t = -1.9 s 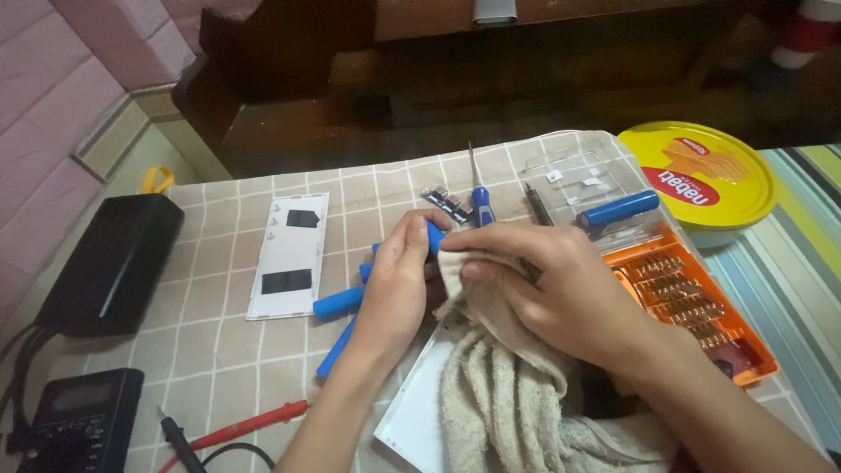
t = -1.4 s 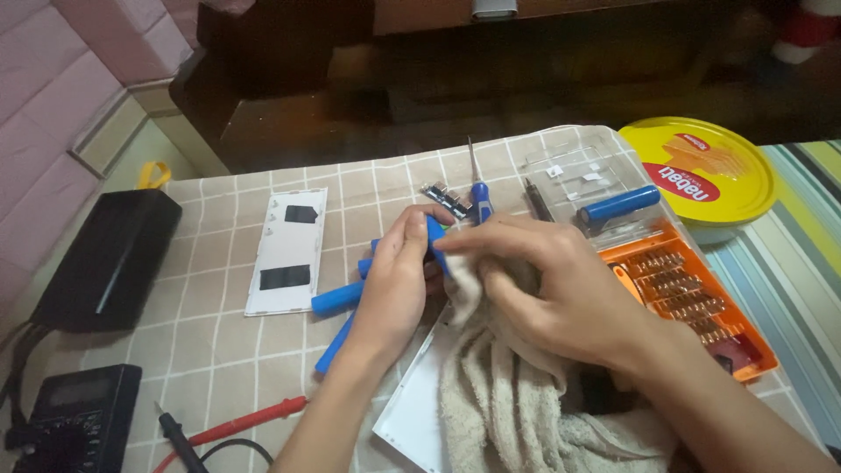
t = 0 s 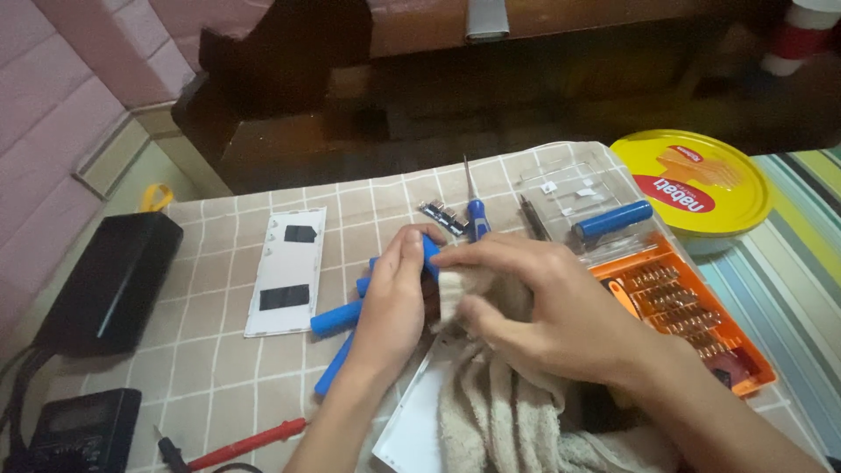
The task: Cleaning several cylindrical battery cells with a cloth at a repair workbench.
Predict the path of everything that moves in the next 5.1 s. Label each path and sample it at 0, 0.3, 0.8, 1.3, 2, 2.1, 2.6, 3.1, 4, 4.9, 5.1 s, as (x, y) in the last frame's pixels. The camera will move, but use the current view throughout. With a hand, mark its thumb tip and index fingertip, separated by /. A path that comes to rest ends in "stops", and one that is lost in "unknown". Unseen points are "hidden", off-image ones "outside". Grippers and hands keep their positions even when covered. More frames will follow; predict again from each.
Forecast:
right hand: (478, 310)/(437, 267) (470, 307)/(434, 265) (460, 308)/(439, 263) (470, 308)/(437, 265) (459, 311)/(436, 266) (466, 306)/(436, 264) (502, 297)/(448, 256) (458, 319)/(456, 271) (464, 297)/(472, 276) (470, 283)/(466, 269) (457, 310)/(456, 267)

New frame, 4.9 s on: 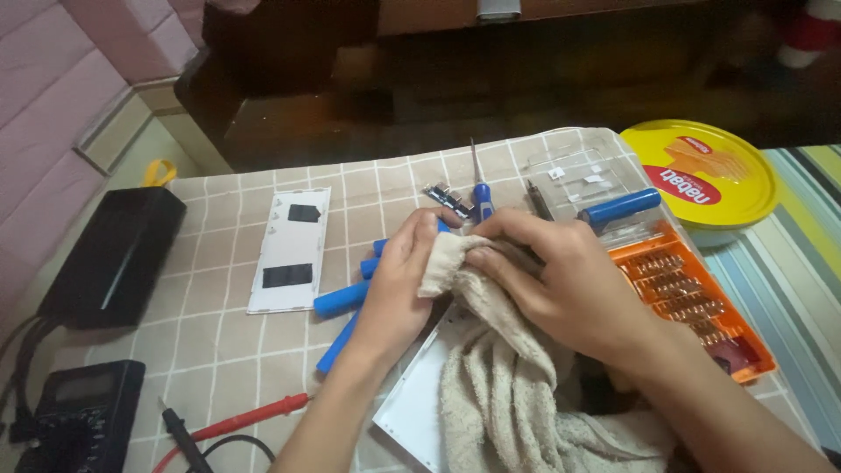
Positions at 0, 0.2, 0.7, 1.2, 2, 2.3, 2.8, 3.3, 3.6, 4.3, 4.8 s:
blue cylindrical battery cell: (443, 227) (443, 232) (436, 229) (441, 227) (447, 221) (475, 228) (463, 220) (452, 211) (453, 222) (482, 224) (456, 243)
left hand: (428, 216)/(466, 225) (425, 216)/(464, 223) (418, 215)/(451, 211) (424, 213)/(448, 218) (442, 224)/(449, 205) (458, 232)/(475, 217) (438, 224)/(460, 228) (425, 206)/(450, 215) (441, 215)/(458, 204) (454, 234)/(485, 246) (443, 219)/(465, 231)
right hand: (476, 264)/(473, 250) (463, 292)/(462, 248) (477, 276)/(456, 250) (465, 294)/(454, 246) (472, 299)/(464, 189) (477, 289)/(461, 200) (498, 253)/(494, 225) (485, 257)/(502, 233) (476, 283)/(479, 256) (464, 278)/(474, 207) (495, 237)/(488, 222)

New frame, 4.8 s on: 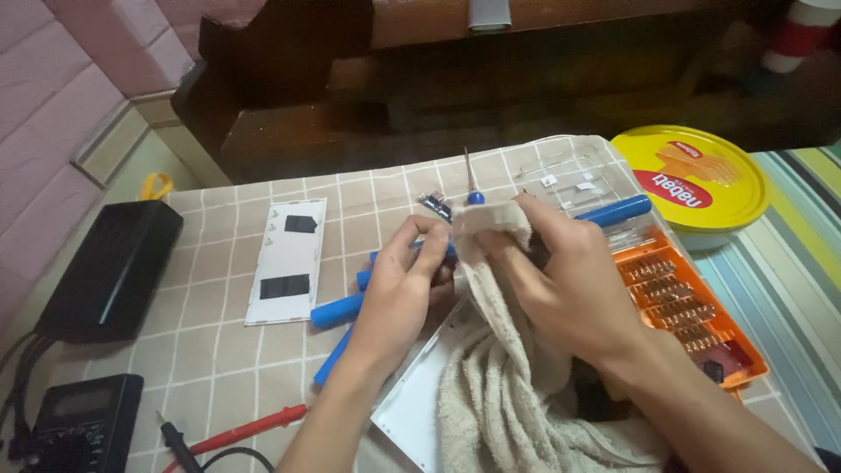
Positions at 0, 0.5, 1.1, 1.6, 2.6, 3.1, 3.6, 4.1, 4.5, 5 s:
blue cylindrical battery cell: (451, 252) (438, 274) (443, 270) (440, 277) (467, 260) hidden hidden hidden hidden hidden
left hand: (437, 229)/(459, 240) (434, 235)/(447, 265) (446, 235)/(463, 251) (435, 243)/(479, 236) (472, 260)/(486, 237) (469, 263)/(455, 233) (442, 235)/(459, 224) (439, 228)/(469, 249) (436, 225)/(459, 253) (443, 251)/(467, 233)
right hand: (488, 246)/(481, 231) (475, 312)/(458, 282) (464, 307)/(461, 280) (468, 259)/(483, 221) (482, 241)/(460, 239) (482, 244)/(478, 239) (485, 248)/(483, 212) (475, 264)/(466, 223) (485, 242)/(475, 216) (484, 241)/(479, 218)

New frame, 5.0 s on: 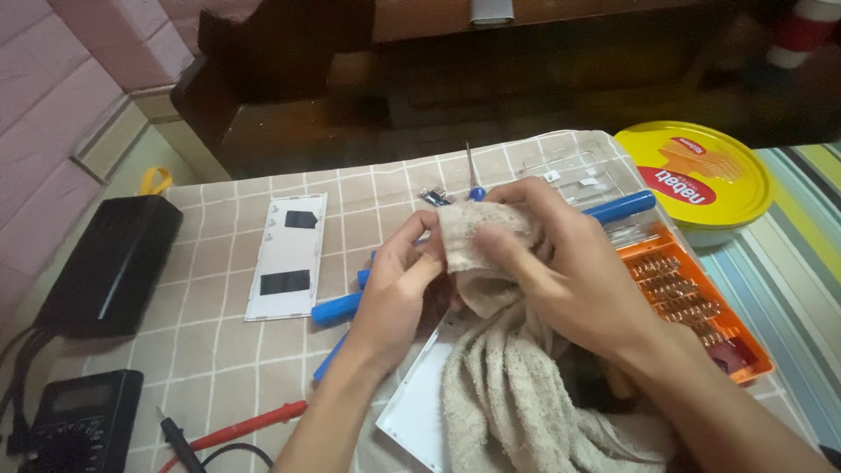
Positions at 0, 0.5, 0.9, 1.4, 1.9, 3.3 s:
left hand: (445, 246)/(469, 228) (418, 217)/(472, 232) (440, 228)/(470, 250) (460, 234)/(470, 257) (462, 232)/(485, 254) (428, 215)/(468, 258)
right hand: (487, 236)/(481, 212) (483, 267)/(470, 214) (472, 267)/(466, 227) (467, 277)/(467, 237) (469, 271)/(476, 244) (469, 279)/(440, 244)

